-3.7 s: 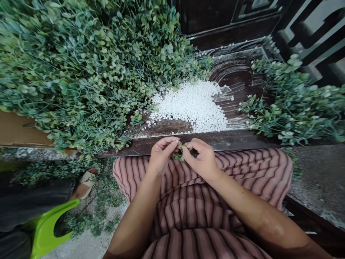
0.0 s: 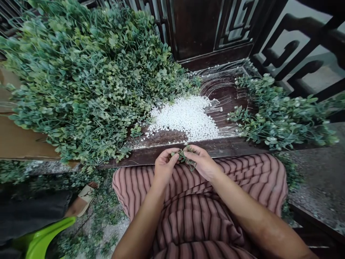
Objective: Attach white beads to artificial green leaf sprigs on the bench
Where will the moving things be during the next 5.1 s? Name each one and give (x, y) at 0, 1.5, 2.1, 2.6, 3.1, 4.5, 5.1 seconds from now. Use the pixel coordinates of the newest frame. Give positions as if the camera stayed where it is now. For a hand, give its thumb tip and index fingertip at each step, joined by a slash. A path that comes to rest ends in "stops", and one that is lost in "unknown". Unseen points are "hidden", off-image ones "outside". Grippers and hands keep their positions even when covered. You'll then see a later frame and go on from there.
small artificial green leaf sprig: (183, 156) (190, 160) (186, 161) (184, 158) (190, 156) stops
small white bead: hidden hidden (149, 143) (176, 152) (180, 154) stops
left hand: (180, 154)/(178, 150) (139, 147)/(138, 146) (149, 146)/(150, 146) (176, 151)/(174, 146) (180, 153)/(179, 150) stops

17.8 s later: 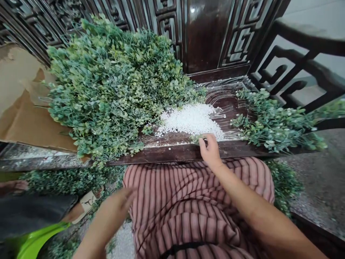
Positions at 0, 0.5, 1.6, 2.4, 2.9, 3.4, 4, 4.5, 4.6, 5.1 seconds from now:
small artificial green leaf sprig: (199, 140) (196, 153) (198, 163) (197, 166) (199, 168) (200, 168) stops
small white bead: (169, 148) (169, 148) hidden (191, 163) (192, 164) (193, 164) (194, 164) (195, 164) stops
left hand: (136, 181)/(136, 178) (193, 160)/(190, 154) (169, 150)/(171, 147) (191, 164)/(191, 160) (193, 165)/(191, 163) (193, 166)/(192, 164) (193, 167)/(194, 165) (193, 165)/(195, 164) stops
right hand: (200, 139)/(199, 140) (203, 146)/(203, 148) (196, 158)/(198, 163) (193, 162)/(194, 166) (195, 165)/(199, 170) (195, 165)/(199, 170) (196, 166)/(201, 169) (197, 166)/(200, 171) (197, 166)/(200, 171) (198, 163)/(199, 168)

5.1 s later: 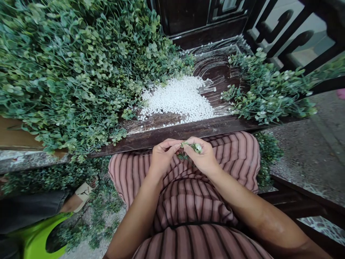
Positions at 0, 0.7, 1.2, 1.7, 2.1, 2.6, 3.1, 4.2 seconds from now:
small artificial green leaf sprig: (189, 150) (192, 145) (199, 154) (186, 151) (200, 147) (197, 148) (189, 152) (189, 155)
small white bead: (182, 145) (187, 134) (207, 164) hidden hidden hidden hidden hidden
small white bead: hidden hidden hidden hidden hidden (164, 129) (182, 148) (180, 149)
left hand: (181, 145)/(182, 144) (173, 141)/(172, 135) (179, 148)/(179, 145) (179, 142)/(180, 138) (163, 126)/(165, 125) (166, 127)/(166, 127) (183, 150)/(182, 146) (182, 151)/(180, 148)
right hand: (183, 145)/(185, 150) (189, 135)/(189, 139) (221, 158)/(201, 160) (184, 146)/(181, 146) (194, 139)/(191, 142) (192, 140)/(191, 146) (185, 147)/(186, 153) (186, 153)/(184, 156)

